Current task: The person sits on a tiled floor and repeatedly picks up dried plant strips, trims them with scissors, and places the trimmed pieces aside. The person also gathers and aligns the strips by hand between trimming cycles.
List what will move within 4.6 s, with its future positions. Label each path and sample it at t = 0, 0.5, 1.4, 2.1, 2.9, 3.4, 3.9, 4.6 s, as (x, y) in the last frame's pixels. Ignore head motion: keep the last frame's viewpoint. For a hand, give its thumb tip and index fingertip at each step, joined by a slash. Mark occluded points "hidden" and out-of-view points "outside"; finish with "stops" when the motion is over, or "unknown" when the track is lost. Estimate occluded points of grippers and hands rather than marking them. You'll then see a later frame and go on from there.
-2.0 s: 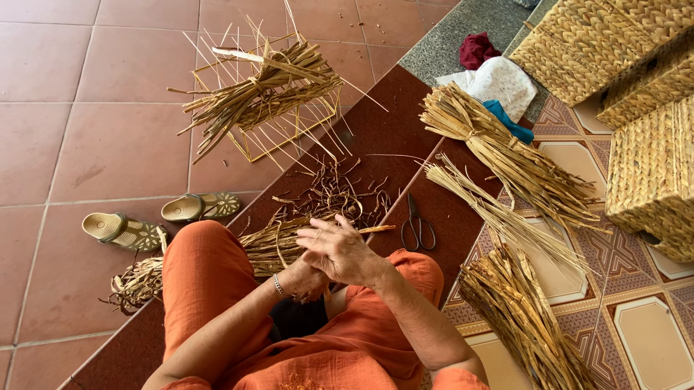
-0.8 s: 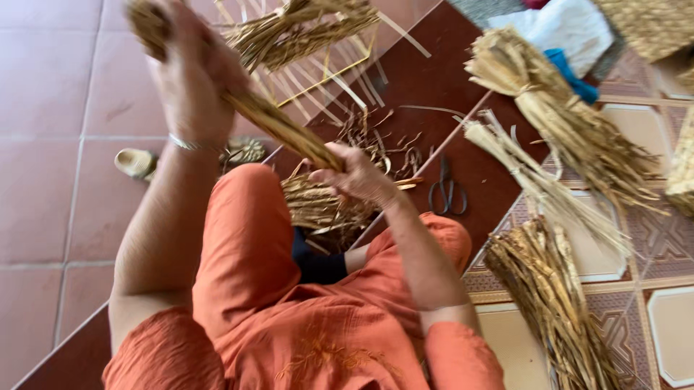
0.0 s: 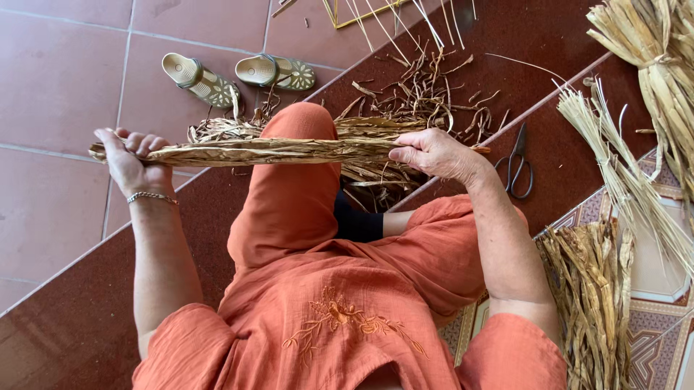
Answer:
bunch of dried plant strips: (255, 152) (282, 157) (353, 139) (360, 106) (350, 96) (358, 98) (353, 93) (354, 93)
black metal scissors: (516, 163) (516, 163) (516, 163) (514, 161) (426, 152) (385, 148) (397, 143) (390, 145)
left hand: (81, 125)/(114, 127) (104, 136)/(137, 135) (364, 161)/(367, 119) (363, 127)/(364, 117) (354, 117)/(356, 109) (360, 110)/(363, 113) (355, 110)/(358, 106) (346, 108)/(354, 105)
right hand: (389, 154)/(392, 157) (399, 164)/(396, 146) (402, 142)/(395, 127) (495, 180)/(516, 170) (443, 174)/(408, 152) (383, 152)/(367, 137) (396, 146)/(376, 140) (392, 158)/(368, 134)

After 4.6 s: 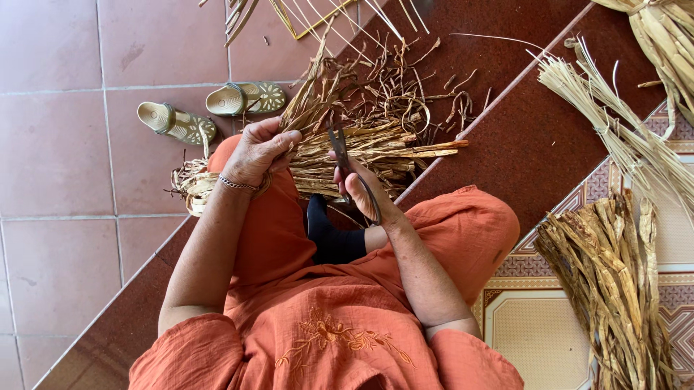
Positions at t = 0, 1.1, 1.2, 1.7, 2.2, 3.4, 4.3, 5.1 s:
bunch of dried plant strips: (299, 117) (302, 123) (301, 127) (305, 125) (304, 127) (262, 123) (271, 138) (278, 154)
black metal scissors: (346, 165) (353, 162) (355, 157) (365, 151) (363, 159) (369, 180) (340, 172) (376, 156)
left hand: (293, 135)/(302, 128) (291, 149)/(299, 141) (292, 151)/(300, 145) (291, 147)/(297, 146) (288, 150)/(294, 150) (251, 137)/(264, 142) (246, 146)/(252, 157) (254, 159)/(261, 161)
right hand: (351, 177)/(329, 152) (365, 164)/(336, 138) (362, 163)/(341, 133) (361, 154)/(349, 145) (359, 167)/(347, 137) (384, 157)/(344, 165) (360, 170)/(314, 151) (385, 152)/(344, 147)

